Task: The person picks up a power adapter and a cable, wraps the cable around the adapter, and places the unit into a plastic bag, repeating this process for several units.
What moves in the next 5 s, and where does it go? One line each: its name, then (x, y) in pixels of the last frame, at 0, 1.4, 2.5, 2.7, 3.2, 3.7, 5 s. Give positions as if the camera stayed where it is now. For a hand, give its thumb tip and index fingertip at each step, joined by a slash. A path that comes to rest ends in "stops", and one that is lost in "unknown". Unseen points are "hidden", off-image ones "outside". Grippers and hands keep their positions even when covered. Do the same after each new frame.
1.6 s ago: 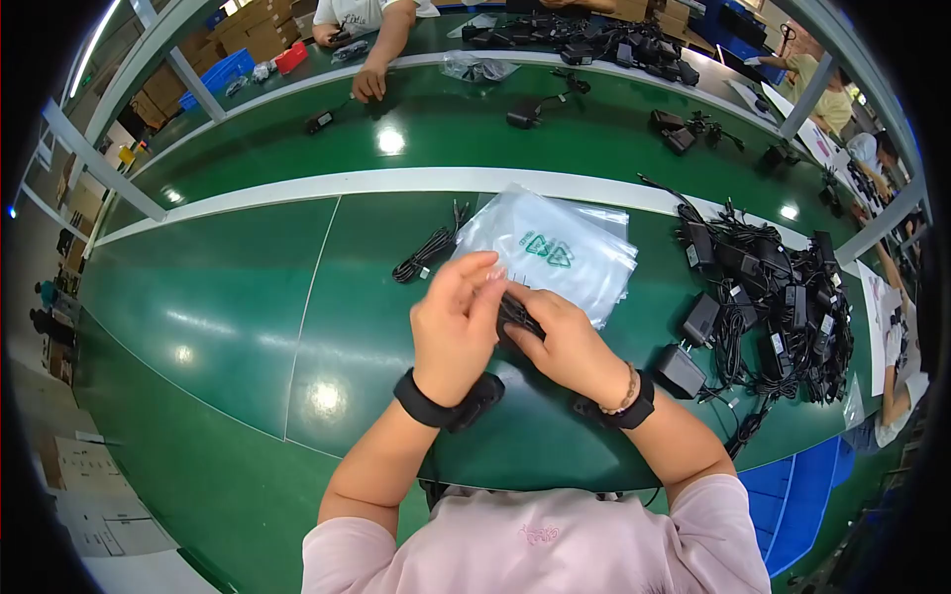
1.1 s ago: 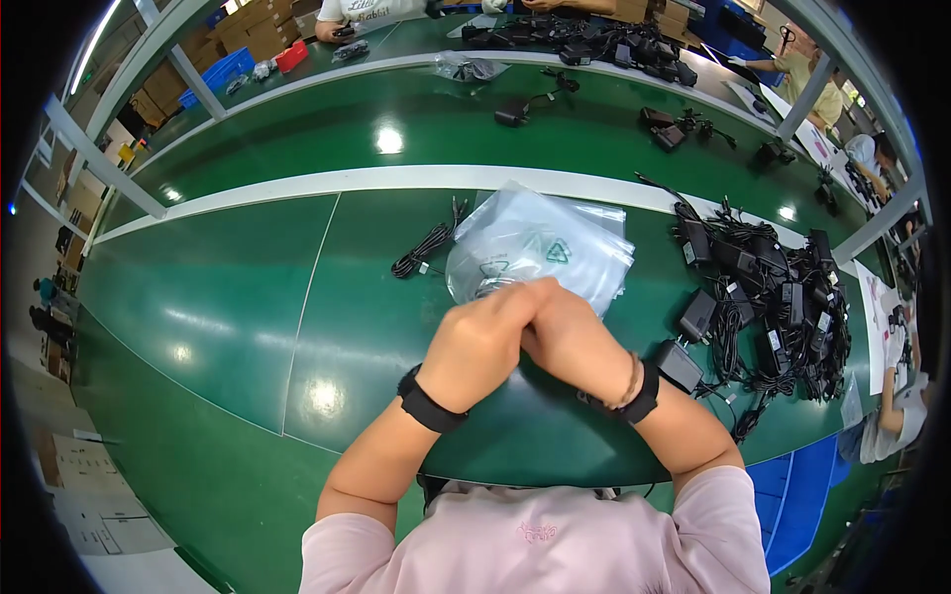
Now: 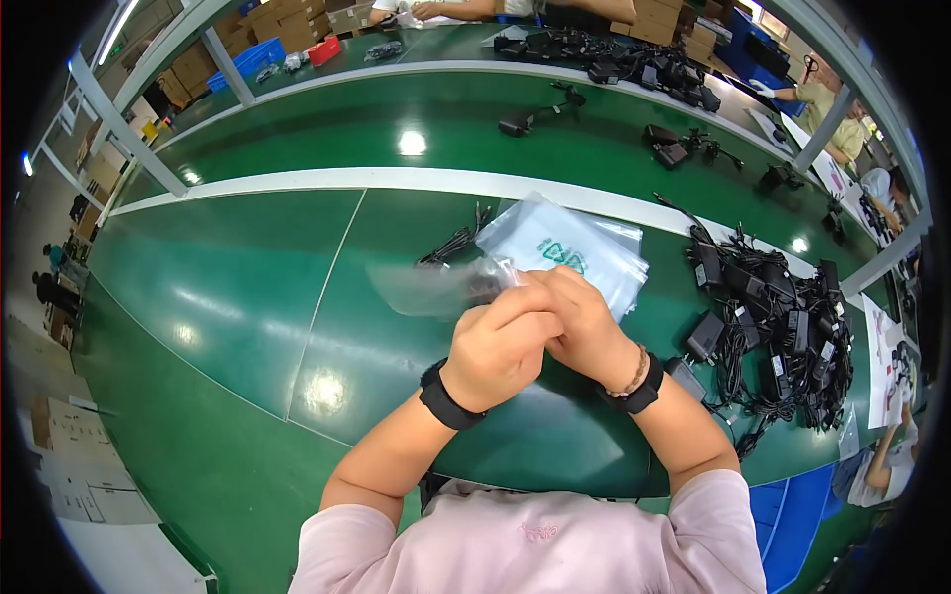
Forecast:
black power adapter with cable: (490, 282) (518, 273) (497, 289) (484, 285) (491, 283) (485, 279) (460, 274)
clear plastic bag: (446, 285) (518, 272) (497, 289) (482, 283) (481, 275) (477, 273) (464, 261)
left hand: (535, 314)/(554, 322) (522, 278)/(523, 258) (532, 304)/(527, 277) (505, 285)/(512, 271) (476, 264)/(503, 256) (482, 271)/(493, 256) (471, 277)/(489, 256)
right hand: (528, 314)/(521, 286) (542, 287)/(542, 256) (532, 313)/(529, 300) (527, 323)/(526, 289) (522, 329)/(518, 279) (525, 327)/(513, 267) (617, 234)/(625, 226)

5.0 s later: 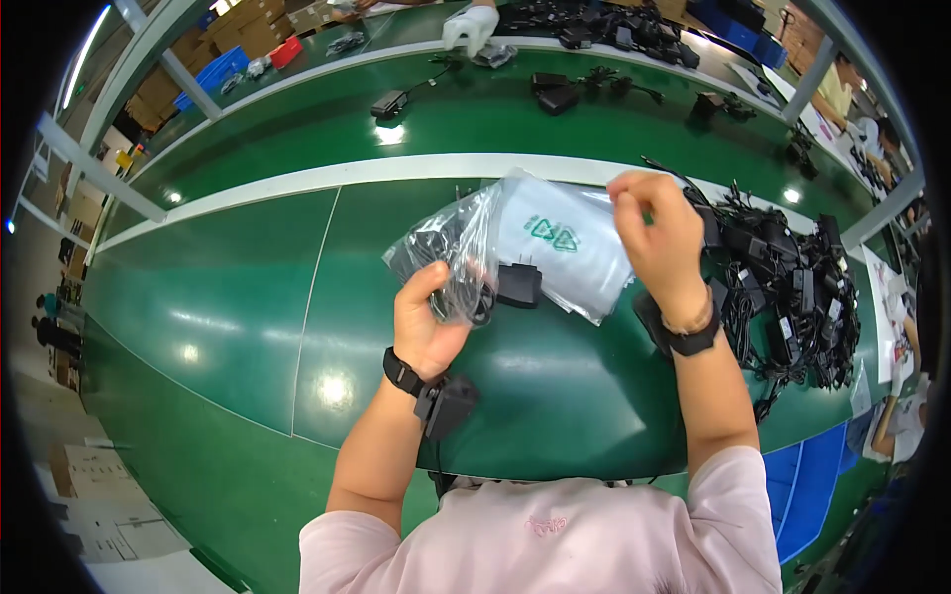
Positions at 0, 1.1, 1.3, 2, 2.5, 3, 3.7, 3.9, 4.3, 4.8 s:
black power adapter with cable: (446, 270) (460, 288) (452, 281) (487, 279) (513, 302) (519, 299) (519, 105) (570, 70) (538, 90) (538, 90)
clear plastic bag: (449, 255) (465, 283) (463, 280) (507, 254) (517, 289) (519, 291) (516, 102) (568, 70) (537, 90) (537, 90)
black power adapter with cable: (550, 82) (550, 82) (550, 82) (550, 82) (550, 82) (550, 82) (550, 82) (550, 82) (550, 82) (435, 1)
black power adapter with cable: (557, 98) (557, 98) (557, 98) (557, 98) (557, 98) (557, 98) (557, 98) (557, 98) (557, 98) (417, 78)
left hand: (457, 273)/(474, 247) (459, 258)/(476, 256) (476, 259)/(491, 256) (522, 283)/(513, 236) (488, 278)/(497, 282) (480, 257)/(497, 251) (368, 234)/(386, 240) (319, 259)/(337, 266) (311, 257)/(336, 263) (309, 271)/(334, 272)
right hand: (611, 211)/(619, 201) (537, 318)/(534, 304) (589, 307)/(584, 276) (555, 231)/(543, 225) (549, 248)/(527, 250) (567, 256)/(549, 267) (574, 127)/(564, 115) (600, 98)/(594, 84) (505, 99)/(493, 62) (510, 28)/(523, 2)

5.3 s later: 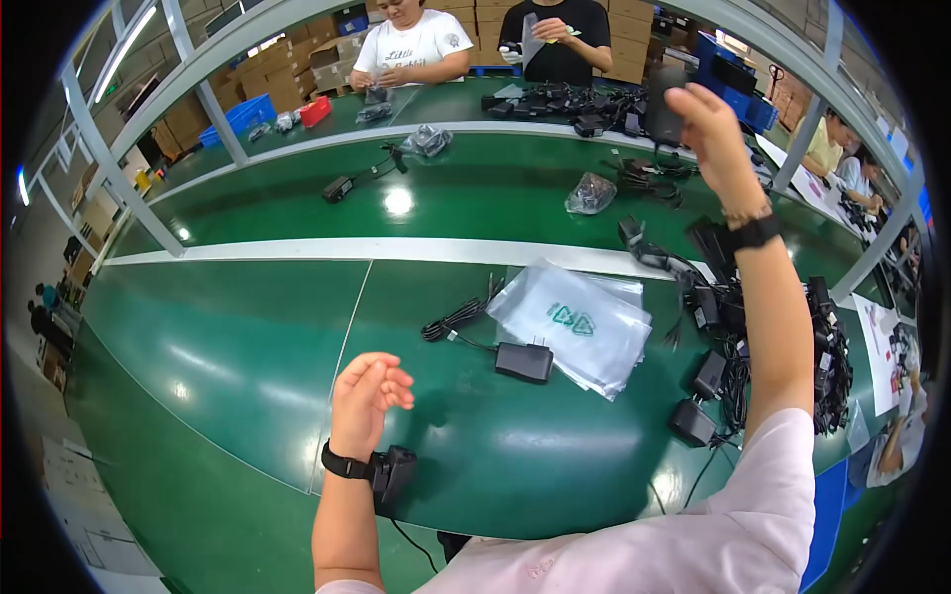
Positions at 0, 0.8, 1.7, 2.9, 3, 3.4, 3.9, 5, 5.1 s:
black power adapter with cable: (666, 104) (465, 322) (475, 311) (530, 363) (532, 369) (517, 359) (512, 376) (769, 292) (772, 291)
black power adapter with cable: (632, 233) (602, 230) (715, 295) stops
left hand: (380, 359)/(397, 356) (518, 357)/(519, 283) (480, 347)/(491, 274) (533, 378)/(533, 318) (536, 373)/(533, 322) (552, 369)/(528, 334) (551, 393)/(520, 348) (611, 348)/(592, 339) (605, 340)/(587, 337)
right hand: (672, 94)/(662, 85) (611, 273)/(622, 262) (661, 376)/(664, 353) (570, 346)/(561, 322) (566, 356)/(560, 321) (551, 396)/(548, 337) (560, 356)/(532, 356) (791, 290)/(768, 281) (798, 290)/(772, 280)

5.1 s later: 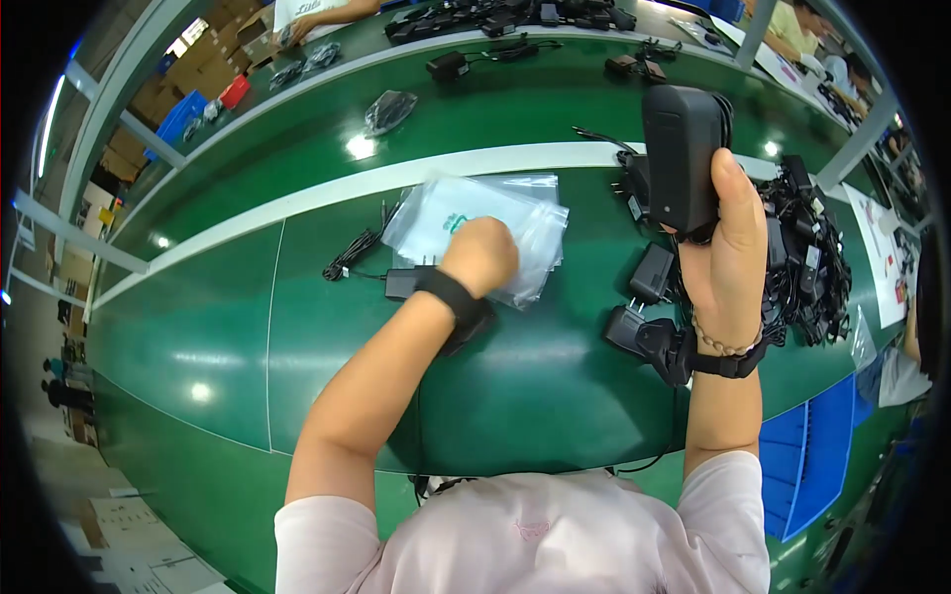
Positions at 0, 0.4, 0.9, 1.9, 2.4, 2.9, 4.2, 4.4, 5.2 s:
black power adapter with cable: (685, 156) (613, 163) (538, 196) (503, 245) (474, 282) (391, 248) (362, 282) (344, 286) (388, 290)
clear plastic bag: (464, 226) (476, 230) (469, 237) (463, 239) (437, 234) (367, 248) (373, 282) (353, 267) (391, 275)
left hand: (517, 249)/(496, 249) (503, 256)/(475, 248) (487, 245)/(481, 233) (483, 241)/(475, 253) (469, 241)/(463, 255) (474, 266)/(462, 265) (400, 292)/(407, 257) (372, 282)/(383, 251) (408, 295)/(397, 256)
right hand: (730, 152)/(686, 142) (654, 152)/(624, 153) (565, 188)/(548, 195) (528, 255)/(544, 223) (495, 297)/(489, 257) (444, 233)/(441, 199) (419, 288)/(407, 246) (446, 210)/(441, 172) (418, 278)/(421, 265)

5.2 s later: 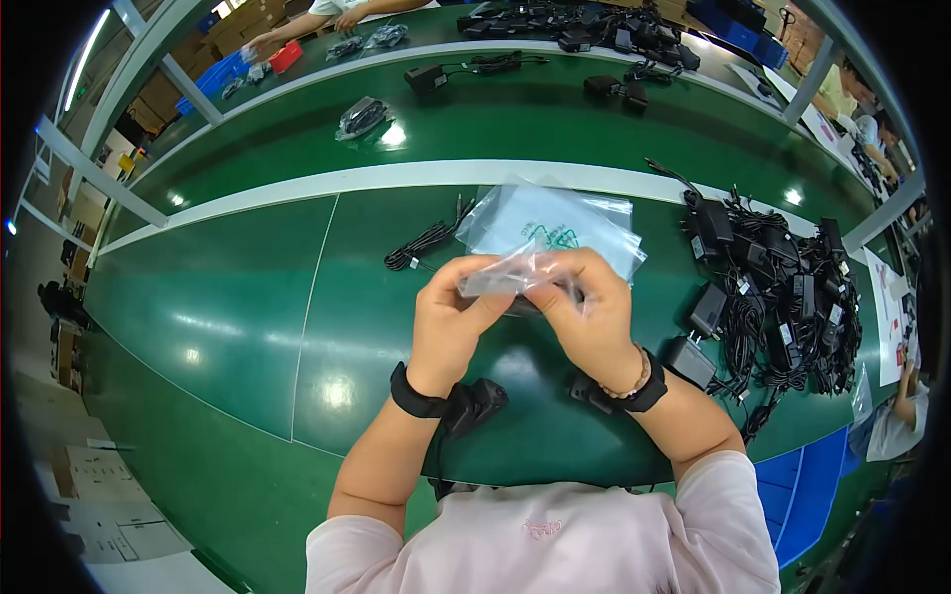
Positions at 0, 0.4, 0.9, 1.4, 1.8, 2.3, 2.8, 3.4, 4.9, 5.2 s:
black power adapter with cable: (520, 294) (517, 301) (502, 288) (502, 294) (623, 81) (602, 113) stops
clear plastic bag: (523, 279) (523, 279) (500, 278) (502, 286) (622, 79) (601, 113) stops
black power adapter with cable: (636, 97) (636, 97) (636, 97) (636, 97) (636, 97) (494, 52) outside (864, 269) hidden hidden
black power adapter with cable: (600, 86) (600, 86) (600, 86) (600, 86) (600, 86) (600, 86) (642, 150) (848, 244) stops
left hand: (514, 301)/(503, 258) (483, 289)/(483, 294) (471, 284)/(471, 300) (451, 266)/(462, 265) (383, 270)/(400, 270) (377, 276)/(389, 276) (380, 276)/(393, 275) (452, 297)/(463, 300) (722, 454)/(745, 420) (743, 434)/(756, 407)
right hand: (531, 286)/(536, 272) (588, 218)/(572, 193) (533, 258)/(512, 241) (530, 245)/(507, 233) (652, 112)/(650, 94) (587, 87)/(590, 83) outside (863, 245)/(859, 239) unknown

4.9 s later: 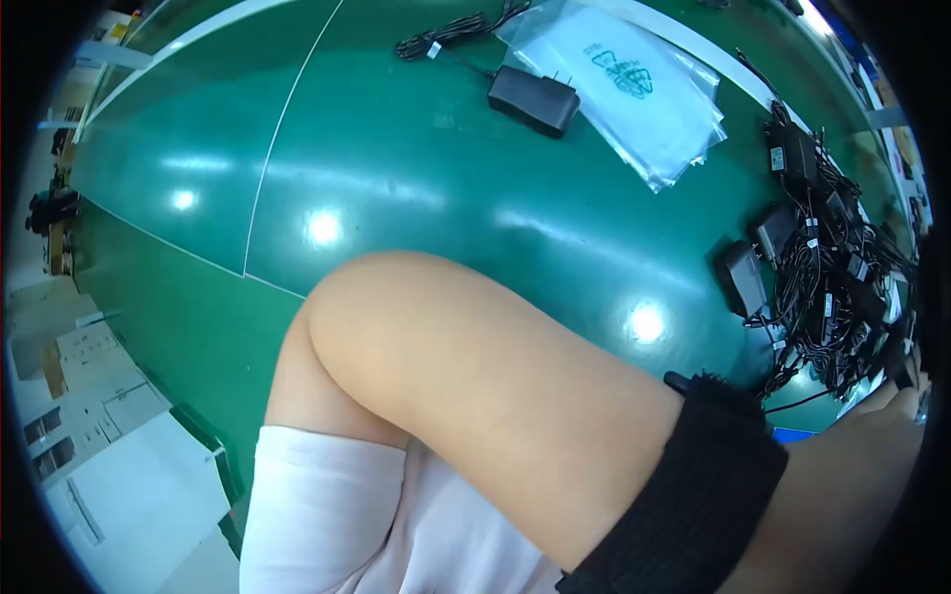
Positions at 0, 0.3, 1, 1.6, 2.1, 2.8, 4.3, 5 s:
black power adapter with cable: hidden hidden (811, 130) (803, 49) (847, 148) (849, 303) outside outside
left hand: (834, 465)/(871, 431) (837, 435)/(860, 407) (855, 162)/(843, 141) (826, 40)/(824, 42) (918, 221)/(893, 160) (866, 389)/(874, 368) unknown

